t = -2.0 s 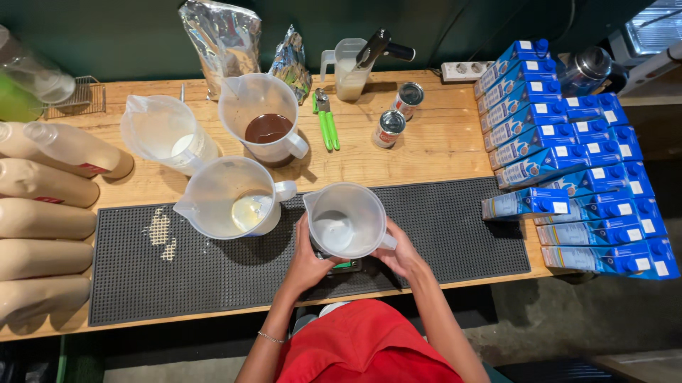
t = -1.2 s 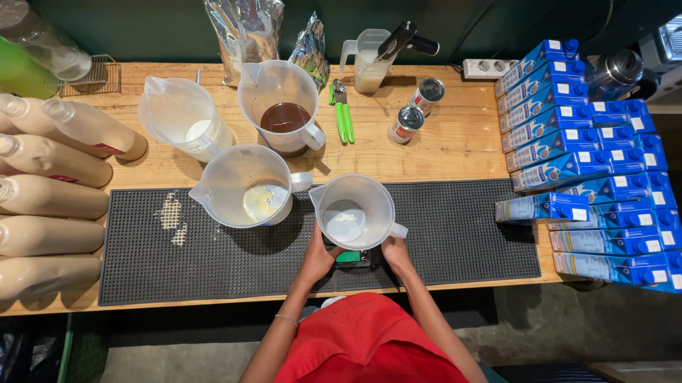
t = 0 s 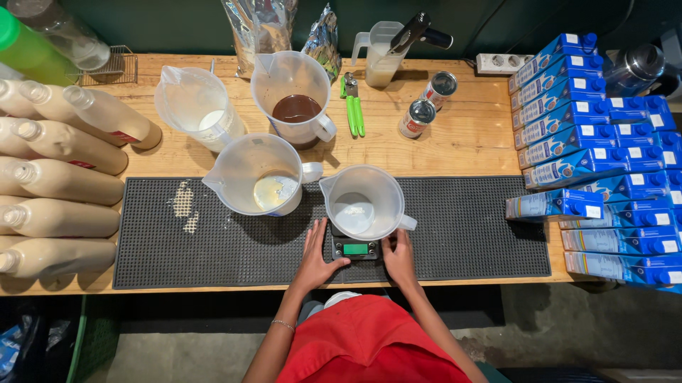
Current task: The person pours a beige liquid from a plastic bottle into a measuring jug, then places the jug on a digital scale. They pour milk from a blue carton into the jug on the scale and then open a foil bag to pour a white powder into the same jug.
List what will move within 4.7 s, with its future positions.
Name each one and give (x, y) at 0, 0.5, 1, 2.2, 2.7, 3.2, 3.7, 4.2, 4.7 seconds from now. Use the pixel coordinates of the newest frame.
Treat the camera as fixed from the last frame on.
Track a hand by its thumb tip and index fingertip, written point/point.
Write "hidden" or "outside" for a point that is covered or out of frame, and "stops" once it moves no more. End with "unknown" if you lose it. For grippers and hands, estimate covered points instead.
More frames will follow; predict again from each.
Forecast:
blue milk carton: (555, 205) (555, 205) (555, 205) (555, 205) (555, 205) (556, 208) (501, 242) (431, 282) (406, 284)
small blue screw cap: (578, 210) (578, 210) (578, 210) (578, 210) (578, 210) (570, 208) (515, 243) (442, 282) (384, 288)
left hand: (350, 265)/(323, 222) (349, 264)/(324, 221) (350, 265)/(324, 223) (340, 254)/(326, 237) (456, 259)/(456, 239) (586, 222)/(580, 181) (528, 256)/(524, 223) (446, 292)/(451, 284) (396, 296)/(394, 281)
right hand: (387, 238)/(390, 226) (381, 242)/(386, 226) (380, 243)/(385, 227) (387, 238)/(393, 224) (478, 243)/(487, 232) (553, 216)/(595, 205) (503, 250)/(524, 220) (442, 300)/(448, 266) (399, 304)/(429, 270)

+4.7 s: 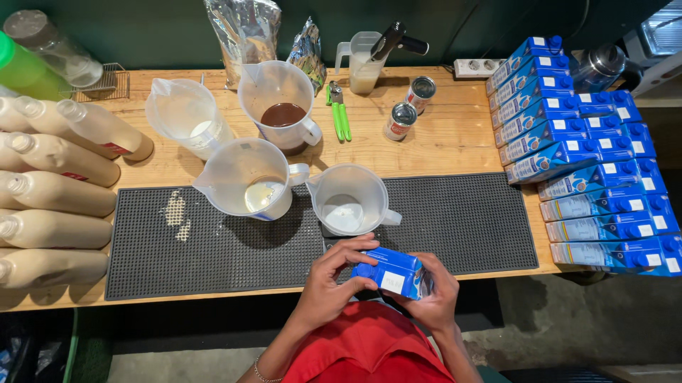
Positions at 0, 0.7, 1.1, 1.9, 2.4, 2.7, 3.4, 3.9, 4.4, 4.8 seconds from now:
blue milk carton: (391, 276) (394, 247) (401, 244) (418, 233) (428, 228) (427, 228) (429, 223) (426, 217) (422, 209) (425, 208)
small blue screw cap: (365, 273) (357, 246) (367, 234) (303, 224) (309, 231) stops
left hand: (378, 281)/(375, 266) (370, 266)/(370, 239) (382, 255)/(388, 209) (319, 230)/(311, 210) (312, 232)/(309, 220) (326, 244)/(309, 210) (351, 238)/(312, 200) (326, 249)/(303, 214) (326, 249)/(308, 216) (326, 247)/(309, 216)
right hand: (383, 293)/(411, 259) (380, 272)/(416, 239) (392, 262)/(428, 230) (413, 243)/(441, 217) (422, 230)/(451, 208) (421, 228)/(450, 206) (421, 222)/(449, 201) (413, 220)/(440, 189) (403, 218)/(428, 182) (401, 217)/(423, 178)

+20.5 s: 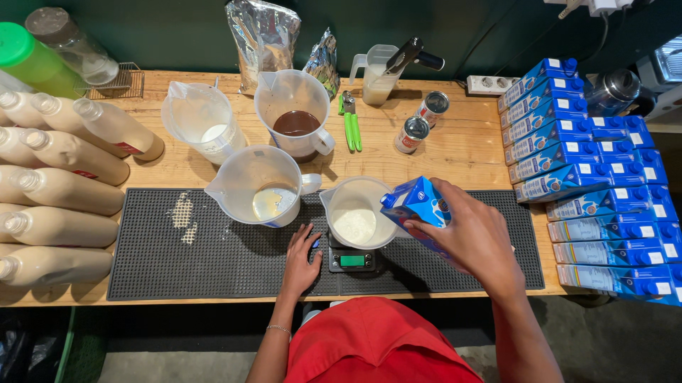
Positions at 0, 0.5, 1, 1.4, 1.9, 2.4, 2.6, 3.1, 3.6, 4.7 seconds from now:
blue milk carton: (424, 213) (426, 217) (428, 216) (424, 216) (425, 219) (426, 224) (427, 225) (424, 221) (426, 217) (408, 251)
right hand: (413, 226)/(432, 181) (411, 232)/(426, 186) (414, 232)/(429, 185) (415, 223)/(436, 179) (411, 231)/(432, 187) (413, 238)/(431, 192) (412, 239)/(429, 192) (413, 231)/(434, 187) (415, 223)/(439, 177) (403, 260)/(425, 222)

